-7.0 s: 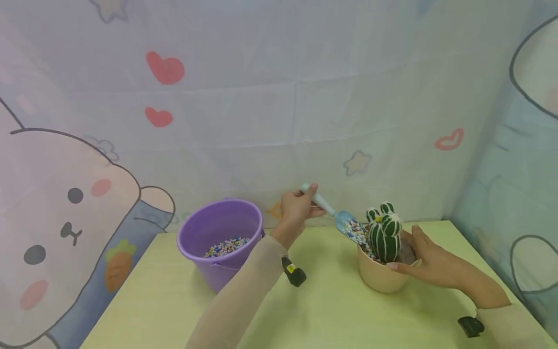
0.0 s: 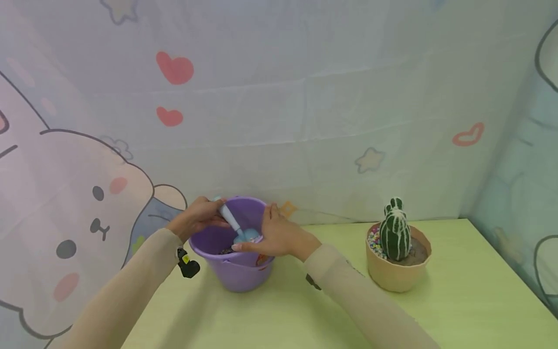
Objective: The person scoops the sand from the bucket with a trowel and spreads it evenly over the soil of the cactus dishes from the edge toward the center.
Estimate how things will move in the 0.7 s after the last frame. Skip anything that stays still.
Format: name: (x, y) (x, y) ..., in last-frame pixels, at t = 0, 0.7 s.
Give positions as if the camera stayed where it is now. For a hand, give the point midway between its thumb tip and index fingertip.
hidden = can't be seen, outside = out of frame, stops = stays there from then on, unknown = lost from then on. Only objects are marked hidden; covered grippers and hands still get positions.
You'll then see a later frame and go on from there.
light blue trowel: (239, 230) (229, 221)
left hand: (230, 204) (211, 197)

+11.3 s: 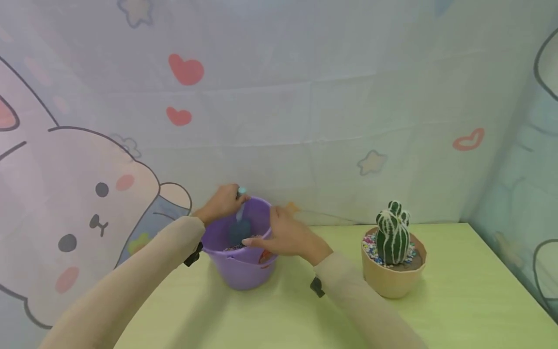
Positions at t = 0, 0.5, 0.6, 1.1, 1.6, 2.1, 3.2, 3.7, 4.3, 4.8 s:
light blue trowel: (240, 219) (239, 221) (239, 221) (242, 223) (248, 226) (248, 227) (242, 227) (238, 224) (228, 220) (220, 219)
left hand: (244, 198) (242, 198) (242, 198) (245, 202) (250, 204) (248, 205) (235, 202) (225, 199) (209, 199) (197, 199)

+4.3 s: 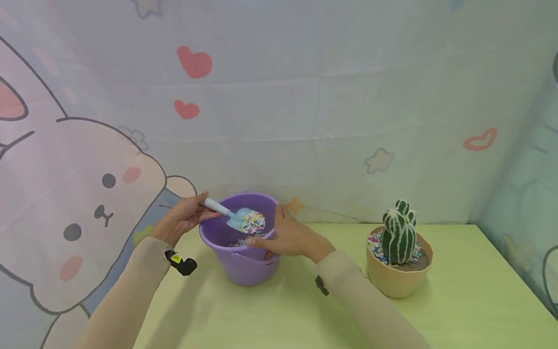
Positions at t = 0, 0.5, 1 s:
left hand: (215, 194) (203, 193) (202, 193)

